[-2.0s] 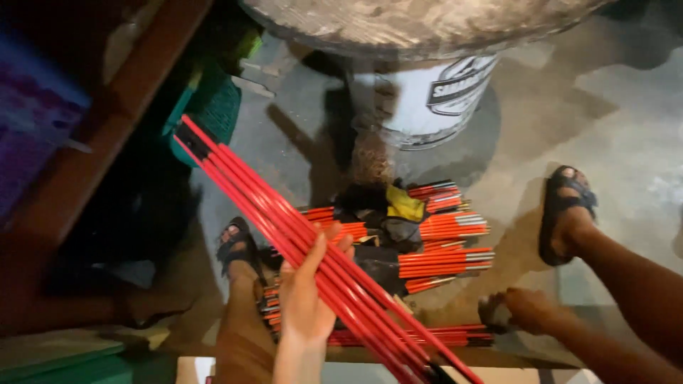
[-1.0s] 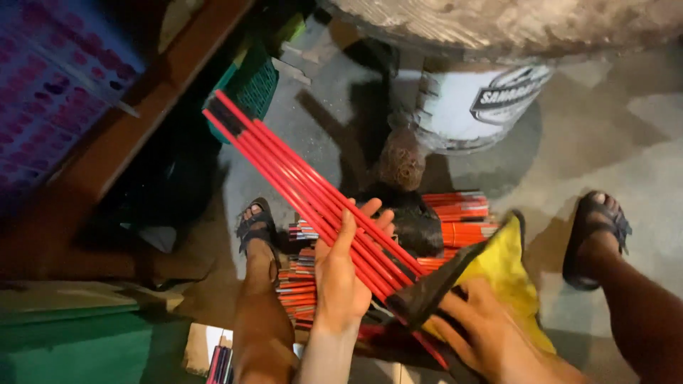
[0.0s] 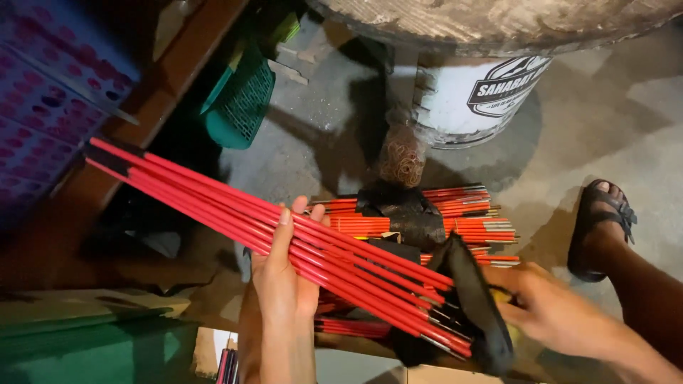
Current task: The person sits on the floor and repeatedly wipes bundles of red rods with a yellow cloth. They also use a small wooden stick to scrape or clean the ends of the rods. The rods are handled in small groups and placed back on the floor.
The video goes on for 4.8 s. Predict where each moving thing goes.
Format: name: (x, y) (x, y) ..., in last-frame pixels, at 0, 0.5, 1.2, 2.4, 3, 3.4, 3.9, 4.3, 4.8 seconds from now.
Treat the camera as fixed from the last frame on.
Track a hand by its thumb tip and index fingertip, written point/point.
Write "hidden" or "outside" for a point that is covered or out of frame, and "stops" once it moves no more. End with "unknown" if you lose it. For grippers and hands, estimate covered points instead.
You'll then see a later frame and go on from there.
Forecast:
bundle of red rods with black ends: (283, 243) (305, 242) (321, 230) (361, 218) (348, 230) (356, 232) (352, 235) (346, 232) (320, 237)
yellow and gray cloth: (475, 304) (505, 308) (487, 313) (455, 349) (470, 328) (492, 335) (480, 314) (458, 332) (466, 340)
left hand: (288, 217)/(285, 209) (287, 224)/(302, 183) (322, 221)/(338, 207) (336, 226)/(365, 194) (317, 227)/(345, 189) (364, 231)/(376, 211) (392, 243)/(378, 225) (385, 240)/(378, 236) (330, 225)/(321, 197)
right hand: (476, 297)/(459, 296) (501, 303)/(470, 275) (503, 309)/(496, 263) (451, 336)/(432, 315) (468, 322)/(453, 312) (474, 311)/(459, 300) (458, 316)/(452, 271) (440, 335)/(450, 326) (477, 358)/(470, 296)

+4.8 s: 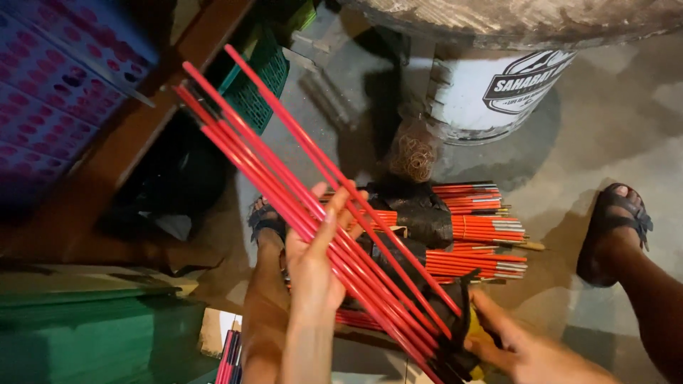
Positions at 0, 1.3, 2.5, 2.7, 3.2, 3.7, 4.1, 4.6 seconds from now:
bundle of red rods with black ends: (326, 224) (379, 224) (477, 277) (493, 284) (487, 281) (484, 275) (488, 285) (475, 267)
yellow and gray cloth: (464, 331) (453, 301) (645, 222) (620, 219) (574, 229) (605, 212) (612, 201) (496, 270)
left hand: (335, 212)/(328, 185) (402, 242)/(406, 238) (501, 311)/(487, 304) (509, 334)/(487, 323) (505, 326)/(483, 318) (498, 308)/(479, 309) (508, 306)/(512, 314) (499, 299)/(496, 294)
right hand: (476, 352)/(472, 292) (447, 296)/(437, 292) outside/(663, 199) (618, 204)/(618, 181) (552, 233)/(549, 234) (590, 218)/(576, 209) (653, 179)/(614, 224) (482, 265)/(480, 255)

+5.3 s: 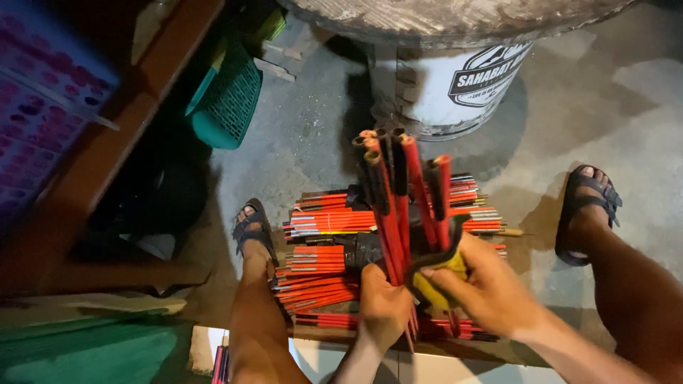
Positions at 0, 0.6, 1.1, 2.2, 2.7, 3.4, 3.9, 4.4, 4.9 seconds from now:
bundle of red rods with black ends: (411, 256) (330, 245) (250, 243) (290, 245) (308, 248) (313, 241) (345, 243) (376, 243) (415, 242)
yellow and gray cloth: (440, 272) (414, 285) (439, 304) (453, 314) (463, 320) (448, 319) (433, 306) (434, 280) (446, 250)
left hand: (419, 277)/(419, 289) (353, 242)/(380, 234) (253, 231)/(263, 216) (285, 226)/(286, 196) (288, 224)/(297, 197) (312, 224)/(324, 204) (350, 234)/(364, 221) (379, 243)/(403, 230) (415, 257)/(429, 244)
right hand: (429, 268)/(423, 264) (412, 296)/(407, 274) (432, 310)/(430, 295) (430, 333)/(407, 310) (440, 317)/(425, 318) (434, 327)/(439, 327) (414, 308)/(413, 304) (416, 287)/(417, 283) (428, 244)/(436, 264)

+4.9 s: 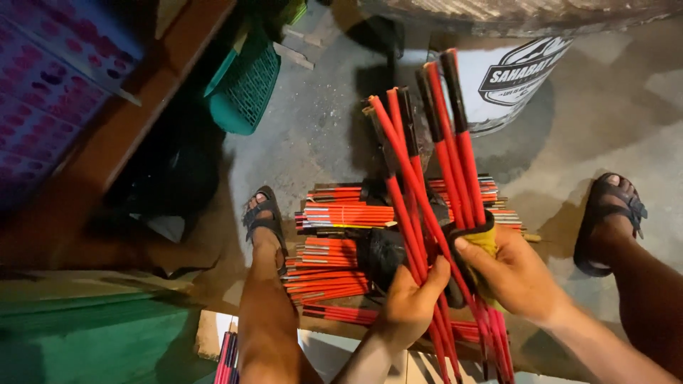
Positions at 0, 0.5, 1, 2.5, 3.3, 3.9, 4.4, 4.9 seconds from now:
bundle of red rods with black ends: (443, 240) (449, 249) (458, 260) (434, 258) (465, 267) (481, 257) (489, 274) (500, 274)
yellow and gray cloth: (475, 251) (466, 260) (483, 242) (580, 248) (502, 237) (527, 188) (558, 189) (577, 185)
left hand: (443, 256)/(456, 243) (430, 257)/(445, 280) (465, 278)/(450, 265) (428, 250)/(453, 254) (432, 247)/(488, 284) (504, 278)/(509, 271) (505, 299)/(503, 293) (508, 302)/(515, 286)
right hand: (457, 244)/(463, 265) (438, 249)/(433, 253) (460, 237)/(457, 231) (663, 204)/(606, 184) (480, 198)/(484, 221) (534, 164)/(539, 201) (562, 158)/(554, 169) (577, 144)/(564, 165)

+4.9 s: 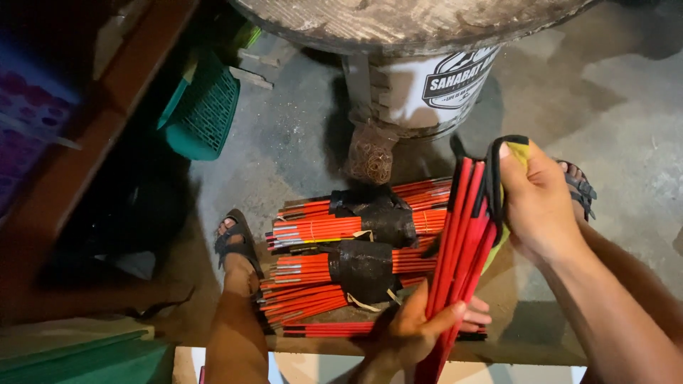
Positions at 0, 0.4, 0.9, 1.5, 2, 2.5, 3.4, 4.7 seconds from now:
bundle of red rods with black ends: (454, 277) (445, 281) (439, 276) (440, 270) (427, 264) (424, 267) (460, 289) (306, 263)
yellow and gray cloth: (505, 187) (496, 207) (490, 204) (501, 236) (504, 214) (420, 203) (516, 175) (390, 282)
left hand: (462, 304)/(470, 286) (450, 301)/(466, 294) (444, 292)/(461, 281) (444, 289)/(462, 279) (433, 283)/(450, 271) (433, 283)/(447, 272) (462, 313)/(481, 306) (312, 256)/(322, 234)
right hand: (499, 149)/(492, 170) (483, 190)/(463, 182) (472, 218)/(457, 160) (524, 169)/(474, 179) (517, 180)/(507, 175) (440, 210)/(460, 188) (519, 196)/(501, 179) (375, 298)/(371, 277)

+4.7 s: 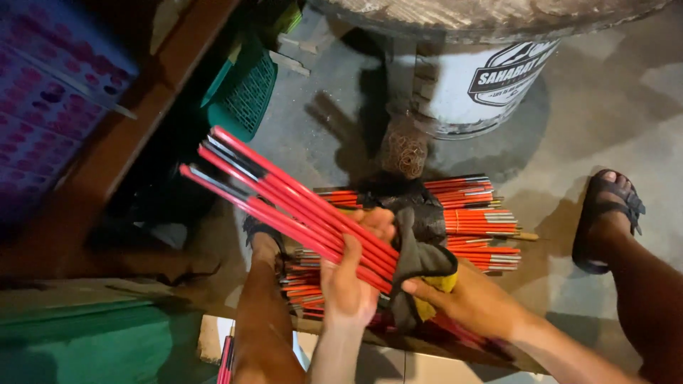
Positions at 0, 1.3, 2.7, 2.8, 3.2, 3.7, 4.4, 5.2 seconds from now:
bundle of red rods with black ends: (341, 243) (301, 251) (319, 254) (322, 256) (326, 267) (311, 327) outside outside
yellow and gray cloth: (422, 272) (498, 278) (539, 236) (542, 239) (544, 239) (593, 275) (642, 343) outside
left hand: (349, 237)/(359, 218) (236, 226)/(249, 209) (277, 240)/(284, 241) (280, 241)/(291, 243) (295, 252)/(308, 258) (259, 307)/(289, 307) outside outside
right hand: (406, 285)/(402, 265) (479, 271)/(481, 281) (523, 216)/(521, 234) (535, 207)/(529, 234) (530, 219)/(525, 220) (583, 251)/(583, 251) (619, 328)/(608, 298) (672, 366)/(652, 334)

